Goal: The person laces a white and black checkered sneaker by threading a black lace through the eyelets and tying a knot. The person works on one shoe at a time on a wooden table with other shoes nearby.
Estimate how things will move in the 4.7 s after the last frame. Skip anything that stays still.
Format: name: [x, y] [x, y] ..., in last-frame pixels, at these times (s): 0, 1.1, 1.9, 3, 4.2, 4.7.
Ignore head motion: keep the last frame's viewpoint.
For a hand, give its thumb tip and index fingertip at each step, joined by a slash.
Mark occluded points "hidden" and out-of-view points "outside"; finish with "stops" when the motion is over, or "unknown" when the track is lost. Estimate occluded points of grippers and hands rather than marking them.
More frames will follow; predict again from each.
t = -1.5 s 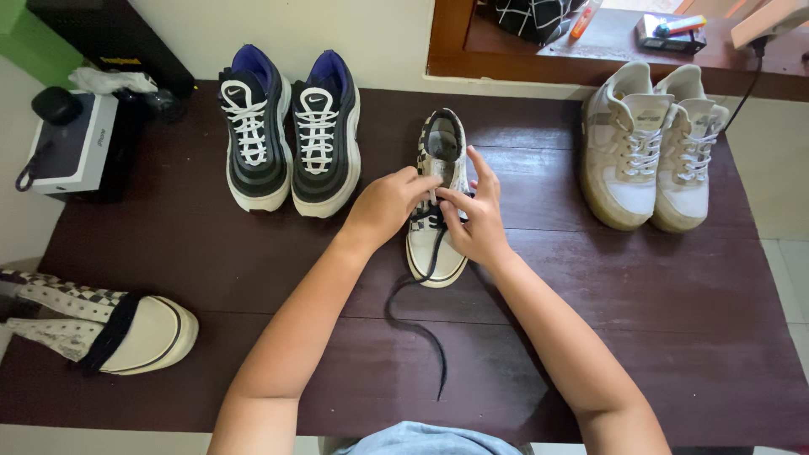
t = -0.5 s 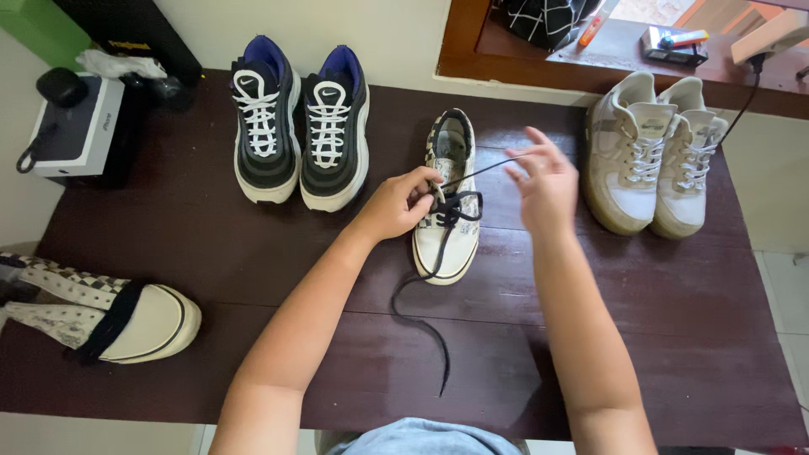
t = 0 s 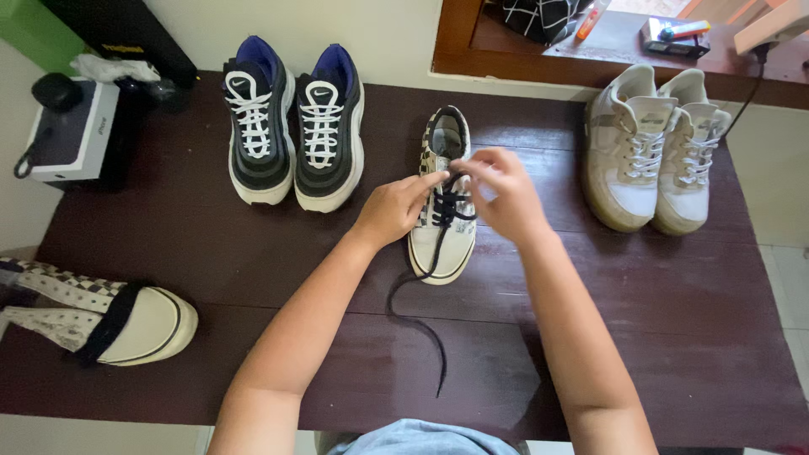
black shoelace: [445, 209] [441, 214] [445, 209] [447, 205] [464, 205] [443, 197]
left hand: [425, 196]/[442, 174] [432, 188]/[437, 179] [430, 186]/[434, 182] [443, 214]/[430, 211] [464, 214]/[462, 179] [410, 205]/[398, 206]
right hand: [468, 183]/[457, 168] [450, 191]/[448, 180] [508, 167]/[509, 158] [475, 181]/[479, 164] [501, 193]/[499, 186] [542, 155]/[543, 150]

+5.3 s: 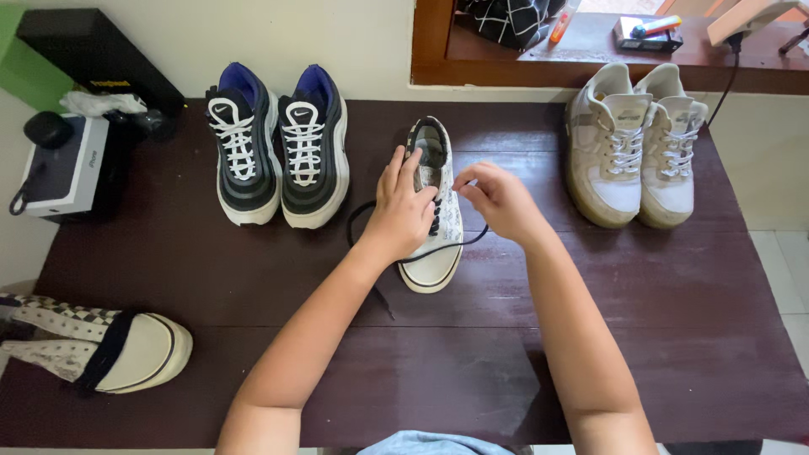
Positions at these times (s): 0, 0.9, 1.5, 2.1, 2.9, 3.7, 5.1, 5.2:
black shoelace: [442, 243] [438, 235] [436, 230] [435, 226] [423, 209] [430, 211] [423, 202] [422, 202]
left hand: [432, 206]/[434, 194] [433, 194]/[437, 189] [434, 196]/[433, 188] [432, 187]/[437, 172] [364, 184]/[359, 174] [408, 187]/[400, 185] [358, 183]/[348, 181] [354, 182]/[343, 184]
right hand: [462, 191]/[456, 189] [454, 193]/[458, 187] [447, 199]/[434, 173] [449, 197]/[443, 176] [449, 195]/[443, 176] [461, 192]/[449, 178] [461, 200]/[445, 181] [461, 200]/[444, 180]

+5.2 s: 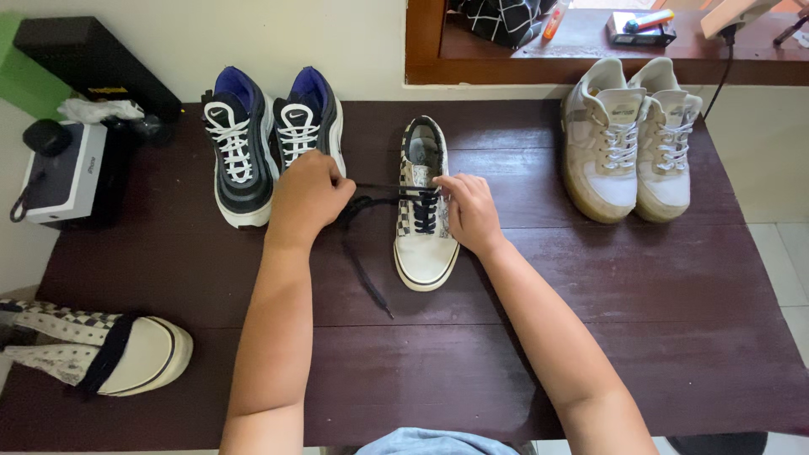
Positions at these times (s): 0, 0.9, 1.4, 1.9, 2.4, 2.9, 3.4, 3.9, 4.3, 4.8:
black shoelace: [417, 201] [421, 215] [426, 208] [430, 204] [424, 211] [420, 224] [418, 223] [418, 223] [420, 219] [430, 209]
left hand: [349, 183]/[338, 185] [405, 198]/[402, 194] [372, 177]/[372, 185] [358, 177]/[353, 184] [351, 148]/[350, 154] [405, 186]/[404, 184] [409, 182]/[403, 181] [410, 192]/[416, 166] [407, 200]/[409, 171] [407, 201]/[410, 175]
right hand: [456, 199]/[438, 179] [439, 198]/[432, 179] [456, 191]/[461, 175] [484, 162]/[483, 165] [448, 186]/[446, 180] [428, 206]/[422, 180] [427, 208]/[422, 182] [429, 192]/[417, 181] [420, 190]/[420, 182] [530, 144]/[519, 137]

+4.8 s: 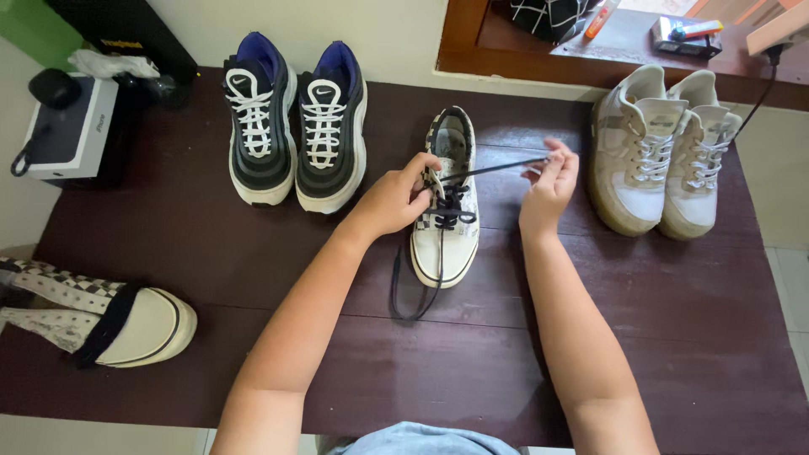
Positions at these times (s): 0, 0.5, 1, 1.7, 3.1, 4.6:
left hand: [430, 194]/[436, 168] [423, 185]/[437, 166] [426, 179]/[439, 161] [425, 182]/[437, 164] [390, 155]/[387, 165] [422, 188]/[421, 186]
right hand: [559, 150]/[549, 141] [445, 187]/[444, 175] [538, 156]/[527, 154] [452, 185]/[454, 173] [490, 173]/[488, 173] [514, 172]/[514, 159]

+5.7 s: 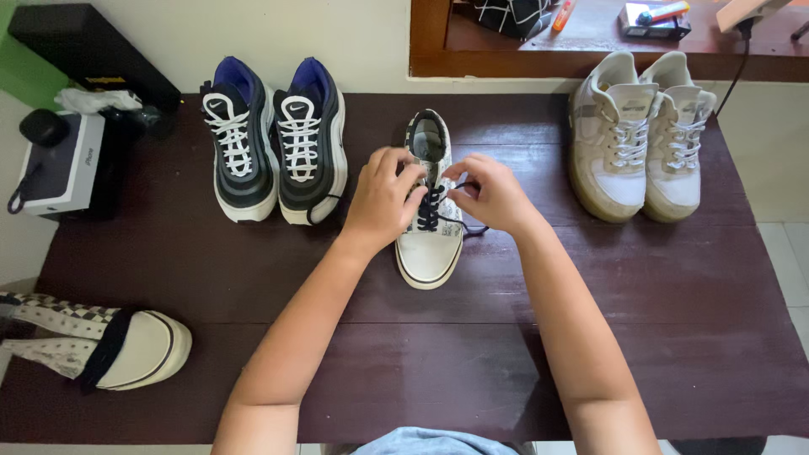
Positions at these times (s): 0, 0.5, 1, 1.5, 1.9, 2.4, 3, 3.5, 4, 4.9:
left hand: [424, 193]/[422, 176] [433, 184]/[435, 181] [432, 182]/[433, 179] [434, 184]/[434, 179] [435, 183]/[434, 175] [429, 177]/[426, 171] [338, 185]/[324, 182] [434, 185]/[429, 176] [349, 175]/[342, 177] [418, 178]/[409, 176]
right hand: [452, 197]/[449, 180] [464, 183]/[466, 174] [458, 187]/[469, 191] [457, 187]/[467, 192] [453, 188]/[462, 192] [451, 197]/[439, 160] [455, 193]/[447, 160] [454, 199]/[446, 160] [463, 201]/[445, 163] [459, 194]/[448, 162]

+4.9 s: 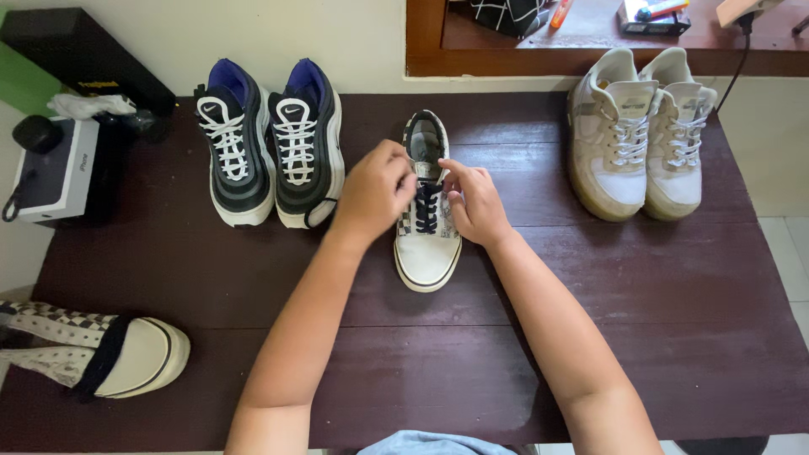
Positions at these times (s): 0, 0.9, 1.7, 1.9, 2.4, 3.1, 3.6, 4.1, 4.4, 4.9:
left hand: [413, 178]/[404, 176] [394, 186]/[389, 188] [325, 142]/[319, 154] [290, 130]/[290, 139] [395, 186]/[394, 179] [402, 174]/[397, 174] [405, 179]/[409, 142] [409, 178]/[415, 154] [404, 171]/[418, 157] [400, 164]/[415, 159]
right hand: [455, 193]/[443, 161] [449, 192]/[441, 156] [470, 199]/[472, 204] [465, 215]/[468, 217] [434, 190]/[428, 166] [432, 193]/[420, 175] [424, 186]/[419, 175] [421, 182]/[420, 173] [449, 167]/[446, 163] [516, 152]/[515, 138]

